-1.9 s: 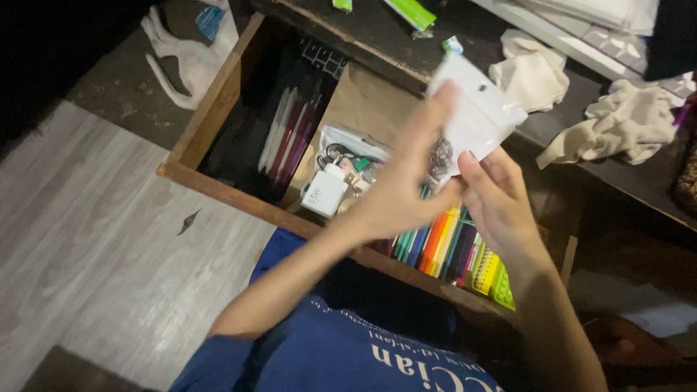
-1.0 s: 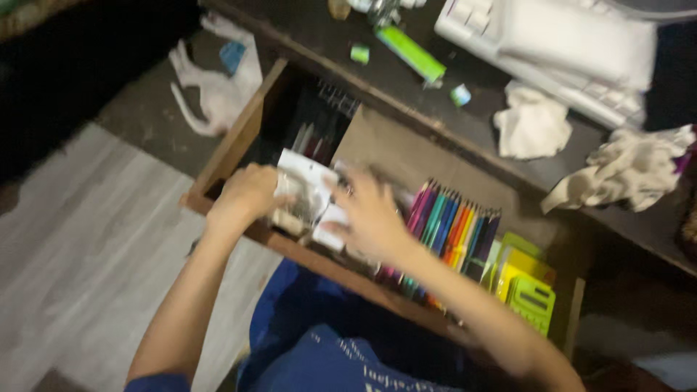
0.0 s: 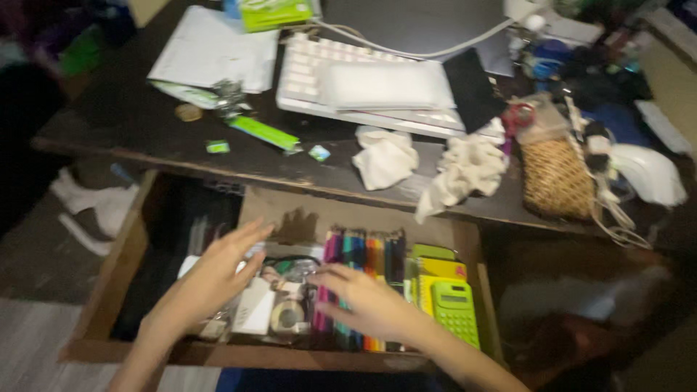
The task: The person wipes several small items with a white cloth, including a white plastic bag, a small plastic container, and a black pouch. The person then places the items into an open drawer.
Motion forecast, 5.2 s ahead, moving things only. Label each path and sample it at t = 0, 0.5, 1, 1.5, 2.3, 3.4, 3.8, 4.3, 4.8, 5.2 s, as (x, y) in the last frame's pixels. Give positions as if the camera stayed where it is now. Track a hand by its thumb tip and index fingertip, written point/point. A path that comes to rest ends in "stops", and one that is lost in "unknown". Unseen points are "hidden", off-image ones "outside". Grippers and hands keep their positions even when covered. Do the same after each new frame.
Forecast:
long frosted white plastic bag: (384, 85) (403, 86) (347, 75) (344, 156) (347, 170) (368, 172) (365, 180) (402, 171) (396, 153) (349, 166)
small crumpled white wipe: (384, 158) (384, 158) (384, 158) (371, 208) (308, 221) (385, 194) (385, 200) (419, 191) (412, 182) (398, 195)
left hand: (261, 257)/(267, 226) (382, 123)/(377, 44) (347, 85)/(345, 84) (315, 143)/(368, 148) (319, 163)/(371, 171) (354, 195)/(371, 179) (315, 260)/(294, 220) (285, 264)/(255, 216) (257, 173)/(293, 147) (298, 139)/(364, 139)
right hand: (319, 308)/(311, 281) (468, 184)/(486, 169) (415, 165)/(430, 146) (373, 224)/(377, 187) (325, 265)/(313, 235) (356, 254)/(388, 192) (367, 240)/(403, 203) (409, 235)/(437, 191) (390, 226)/(425, 192) (369, 218)/(401, 195)

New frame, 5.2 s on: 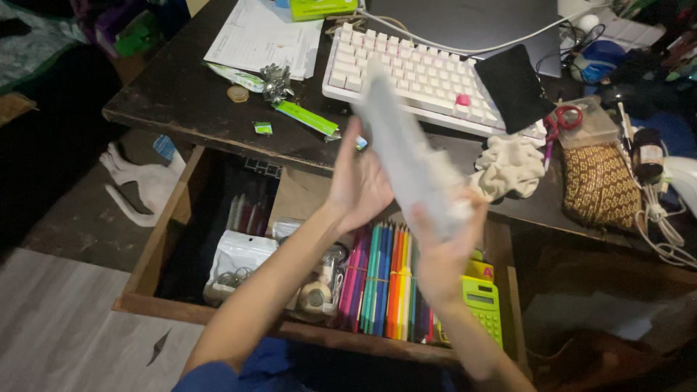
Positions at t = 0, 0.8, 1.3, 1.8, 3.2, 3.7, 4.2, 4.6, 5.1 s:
long frosted white plastic bag: (403, 152) (386, 176) (388, 191) (378, 180) (361, 173) (392, 197) (383, 180) (378, 191) (391, 193)
small crumpled white wipe: (449, 185) (362, 202) (411, 111) (331, 190) (444, 151) stops
cream-white cloth: (509, 167) (509, 167) (509, 167) (509, 167) (511, 161) (424, 129) (393, 181) (378, 174) (445, 149)
left hand: (353, 123)/(414, 129) (343, 140)/(421, 170) (352, 143)/(410, 146) (340, 137)/(413, 150) (311, 123)/(386, 138) (365, 141)/(423, 155) (347, 139)/(420, 155) (375, 167)/(420, 165) (375, 160)/(414, 161)
right hand: (416, 205)/(451, 185) (384, 239)/(377, 220) (408, 173)/(413, 132) (350, 223)/(345, 191) (515, 176)/(530, 164) (389, 201)/(389, 158) (370, 224)/(375, 187) (363, 241)/(354, 203) (409, 182)/(412, 169)

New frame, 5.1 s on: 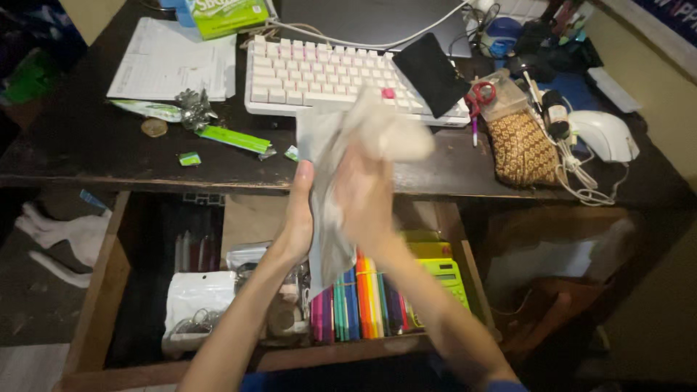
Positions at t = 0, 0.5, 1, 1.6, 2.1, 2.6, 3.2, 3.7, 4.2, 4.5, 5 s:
long frosted white plastic bag: (321, 196) (287, 158) (317, 190) (321, 195) (321, 201) (325, 197) (335, 213) (303, 160) (293, 166) (367, 122) (311, 166)
cream-white cloth: (370, 142) (314, 211) (354, 246) (342, 156) (318, 181) (291, 169) (334, 138) (290, 225) (341, 233) (387, 204) (312, 250)
left hand: (295, 166)/(339, 159) (266, 158)/(262, 133) (250, 165)/(345, 149) (275, 159)/(342, 146) (299, 161)/(345, 156) (289, 162)/(346, 158) (327, 162)/(366, 175) (283, 146)/(322, 153) (250, 147)/(313, 129) (281, 187)/(323, 167) (294, 165)/(345, 176)
right hand: (337, 181)/(339, 168) (286, 270)/(314, 204) (366, 192)/(339, 199) (334, 148)/(341, 109) (320, 127)/(326, 111) (289, 192)/(278, 161) (340, 105)/(335, 132) (277, 251)/(281, 197) (345, 190)/(332, 209) (409, 172)/(384, 179) (310, 248)/(314, 216)

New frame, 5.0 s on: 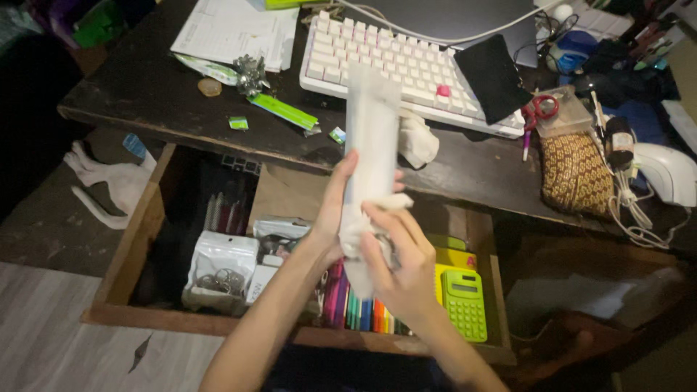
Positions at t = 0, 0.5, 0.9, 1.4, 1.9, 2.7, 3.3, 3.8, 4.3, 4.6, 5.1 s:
long frosted white plastic bag: (370, 158) (363, 146) (398, 183) (370, 139) (409, 150) (417, 185) (407, 185) (414, 206) (395, 198) (389, 211) (383, 229)
cream-white cloth: (368, 240) (363, 241) (428, 265) (392, 204) (391, 193) (500, 114) (513, 105) (503, 142) stops
left hand: (354, 154)/(401, 173) (332, 137)/(392, 140) (360, 159)/(391, 159) (347, 150)/(428, 159) (370, 169)/(427, 172) (387, 168)/(443, 194) (406, 191)/(394, 159) (416, 192)/(386, 141) (374, 159)/(374, 172) (372, 161)/(362, 181) (371, 175)/(377, 160)
right hand: (361, 238)/(370, 207) (377, 222)/(379, 219) (430, 222)/(405, 206) (371, 247)/(383, 219) (379, 225)/(387, 210) (480, 140)/(473, 153) (504, 126)/(512, 117) (446, 169)/(439, 164) (425, 174)/(421, 172) (426, 187)/(436, 173) (420, 224)/(417, 205)

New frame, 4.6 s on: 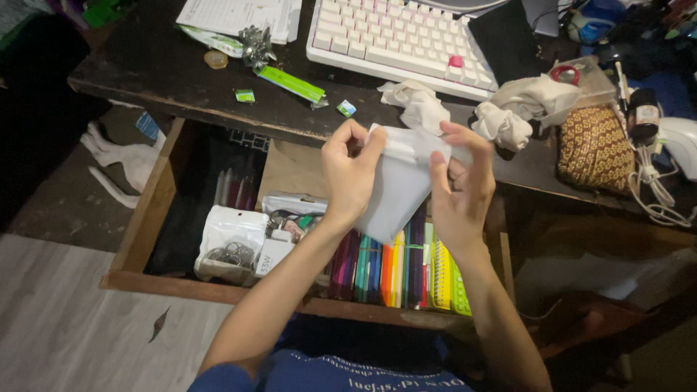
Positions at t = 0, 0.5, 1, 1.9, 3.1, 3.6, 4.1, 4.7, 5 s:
small white zip bag of metal rings: (231, 246) (231, 246) (231, 246) (209, 199) (208, 206) (211, 209) (211, 226) stops
long frosted white plastic bag: (397, 180) (391, 198) (384, 194) (404, 170) (235, 175) (220, 181) (234, 179) stops
small clear plastic container: (586, 82) hidden hidden hidden hidden hidden (600, 72) (620, 65) (605, 38)
left hand: (381, 130)/(371, 150) (380, 145)/(386, 129) (375, 174)/(377, 164) (201, 197)/(198, 197) (235, 219)/(175, 174) (239, 236)/(205, 202) (335, 201)/(321, 189) (408, 178)/(398, 174) (396, 123)/(425, 146)
right hand: (437, 155)/(447, 140) (429, 194)/(427, 174) (416, 195)/(426, 174) (452, 178)/(452, 178) (255, 181)/(256, 165) (238, 189)/(243, 171) (562, 90)/(556, 90) (646, 71)/(650, 75) (638, 88)/(619, 114)

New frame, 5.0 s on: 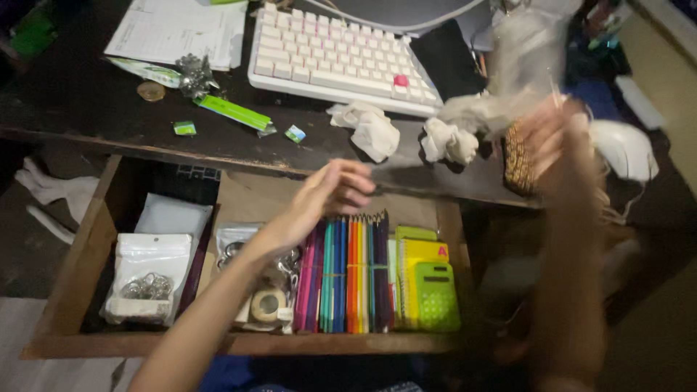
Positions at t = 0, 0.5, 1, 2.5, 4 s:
small crumpled white wipe: (367, 128) (367, 128) (306, 205) (319, 195) (361, 241)
small clear plastic container: (528, 60) (321, 184) (324, 177) (339, 187) (323, 200)
left hand: (336, 158)/(372, 175) (275, 142)/(340, 146) (283, 152)/(340, 158) (295, 158)/(348, 150) (270, 166)/(328, 146)
right hand: (560, 106)/(548, 130) (374, 143)/(386, 116) (316, 224)/(313, 197) (330, 221)/(323, 193) (372, 218)/(358, 204)

